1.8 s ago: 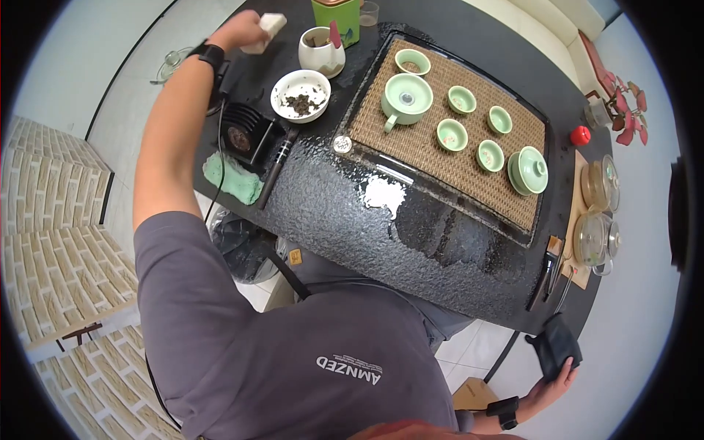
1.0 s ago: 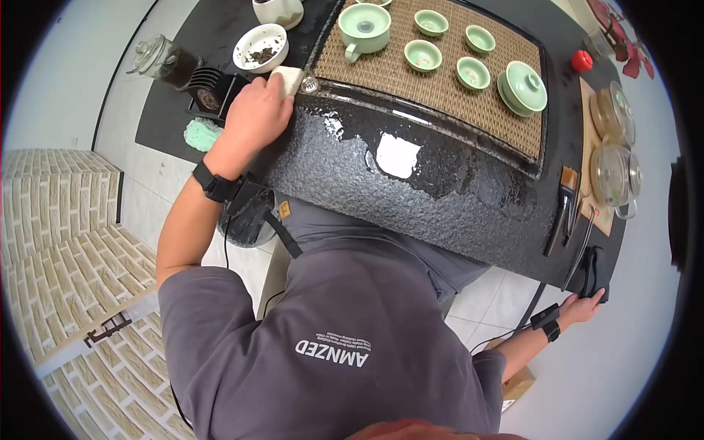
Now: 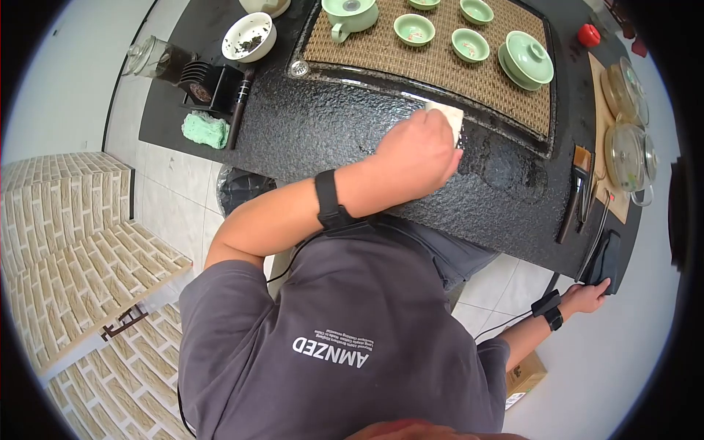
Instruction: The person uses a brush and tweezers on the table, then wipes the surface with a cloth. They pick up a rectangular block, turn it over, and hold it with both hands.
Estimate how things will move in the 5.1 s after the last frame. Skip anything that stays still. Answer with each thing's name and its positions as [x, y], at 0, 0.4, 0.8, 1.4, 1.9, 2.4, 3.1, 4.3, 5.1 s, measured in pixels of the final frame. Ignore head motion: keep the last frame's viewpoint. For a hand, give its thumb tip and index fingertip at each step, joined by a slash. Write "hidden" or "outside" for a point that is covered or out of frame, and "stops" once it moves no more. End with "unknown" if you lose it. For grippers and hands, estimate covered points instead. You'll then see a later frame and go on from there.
white rectangular sponge block: [443, 123] [478, 121] [398, 144] [496, 171] [556, 175] [497, 185] [383, 171] [588, 138] [556, 25]
left hand: [456, 156]/[437, 138] [478, 141]/[464, 114] [375, 157]/[395, 130] [480, 159]/[501, 157] [544, 168]/[553, 169] [484, 171]/[496, 175] [355, 162]/[386, 160] [577, 130]/[579, 124] [558, 24]/[567, 23]
right hand: [609, 281]/[603, 280] [615, 280]/[610, 277] [618, 275]/[615, 270] stops

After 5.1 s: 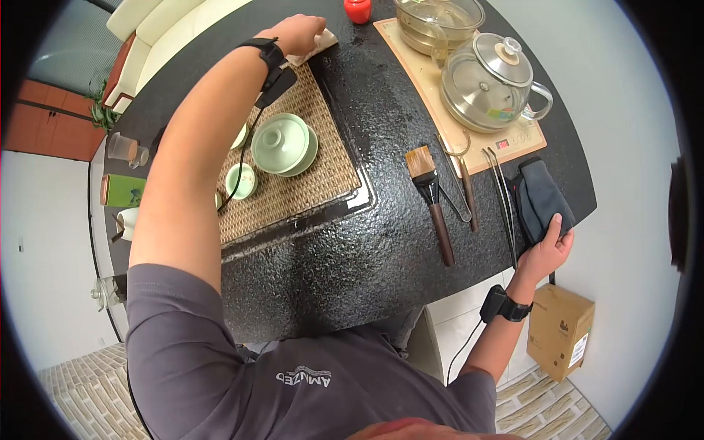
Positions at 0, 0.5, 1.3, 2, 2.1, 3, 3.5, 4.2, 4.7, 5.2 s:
white rectangular sponge block: [315, 45] [367, 50] [220, 58] [278, 44] [282, 47] [171, 119] [163, 132] [157, 161] [156, 173] [157, 195]
left hand: [314, 43]/[324, 29] [354, 45]/[369, 37] [215, 61]/[221, 40] [268, 51]/[277, 35] [272, 54]/[282, 37] [165, 117]/[167, 113] [156, 139]/[155, 136] [153, 170]/[151, 163] [155, 186]/[152, 182] [158, 202]/[153, 206]
right hand: [560, 216]/[560, 211] [560, 211]/[559, 209] [558, 210]/[567, 208] [405, 269]/[417, 295] stops

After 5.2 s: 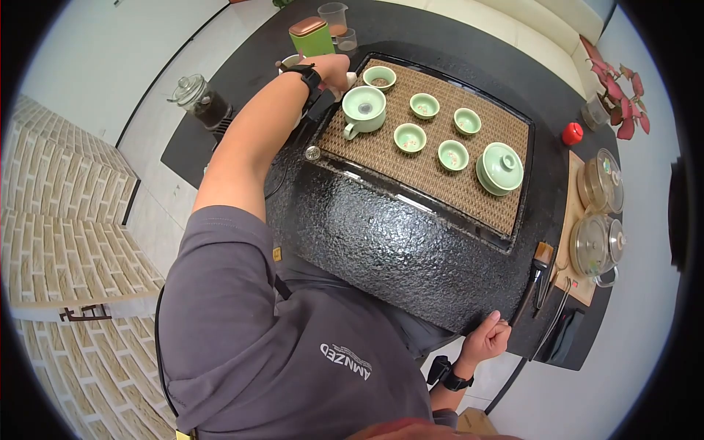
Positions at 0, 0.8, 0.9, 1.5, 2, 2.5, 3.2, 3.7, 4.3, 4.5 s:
white rectangular sponge block: [347, 81] [321, 117] [317, 124] [302, 169] [394, 222] [371, 226] [376, 217] [371, 216] [294, 163] [287, 119]
left hand: [343, 87]/[331, 84] [332, 115]/[318, 108] [329, 123]/[315, 115] [303, 184]/[290, 177] [380, 247]/[379, 228] [359, 222]/[367, 218] [369, 237]/[373, 198] [357, 228]/[374, 185] [285, 179]/[296, 133] [262, 132]/[261, 98]

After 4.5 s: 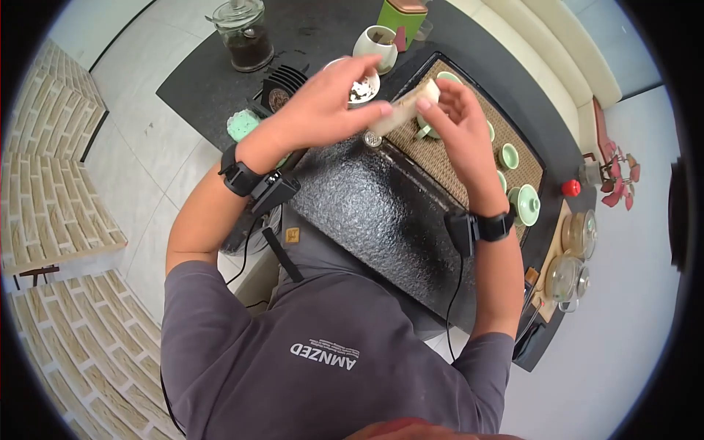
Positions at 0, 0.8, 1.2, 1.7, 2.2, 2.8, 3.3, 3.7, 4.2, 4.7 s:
white rectangular sponge block: [404, 109] [388, 61] [394, 63] [393, 67] [397, 62] [396, 61] [395, 62] [394, 61] [393, 59] [390, 64]
left hand: [380, 115]/[385, 72] [340, 73]/[360, 62] [340, 72]/[352, 60] [351, 72]/[355, 70] [346, 80]/[369, 70] [345, 77]/[370, 66] [344, 73]/[369, 57] [350, 73]/[373, 63] [343, 78]/[361, 70] [344, 76]/[358, 69]
right hand: [421, 103]/[432, 83] [391, 46]/[411, 39] [403, 57]/[413, 37] [414, 73]/[410, 39] [420, 69]/[419, 35] stops

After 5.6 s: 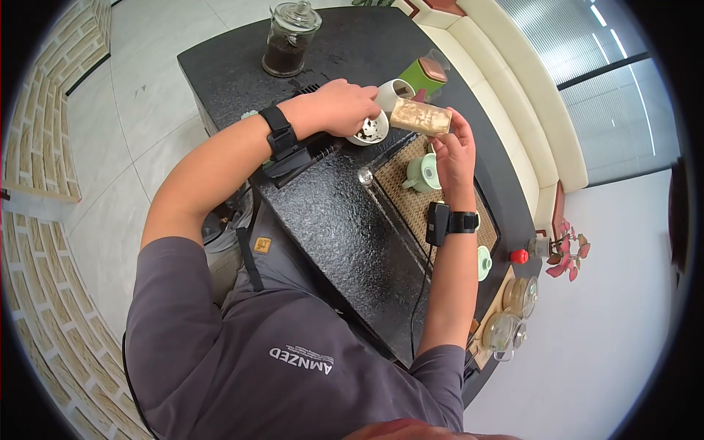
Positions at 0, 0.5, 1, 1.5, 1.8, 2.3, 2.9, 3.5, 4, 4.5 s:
white rectangular sponge block: [420, 117] [422, 120] [444, 129] [436, 143] [445, 169] [427, 192] [336, 198] [346, 178] [392, 202] [386, 264]
left hand: [363, 117]/[375, 113] [368, 112]/[376, 109] [365, 115]/[359, 113] [375, 107]/[380, 101] [415, 158]/[422, 134] [421, 189]/[418, 166] [324, 199]/[324, 174] [337, 179]/[338, 151] [385, 212]/[386, 172] [370, 273]/[406, 247]
right hand: [438, 134]/[446, 109] [442, 135]/[449, 111] [469, 145]/[460, 118] [462, 157]/[461, 130] [463, 186]/[468, 157] [439, 218]/[441, 195] [351, 219]/[360, 195] [356, 206]/[360, 189] [391, 235]/[399, 219] [389, 286]/[403, 263]

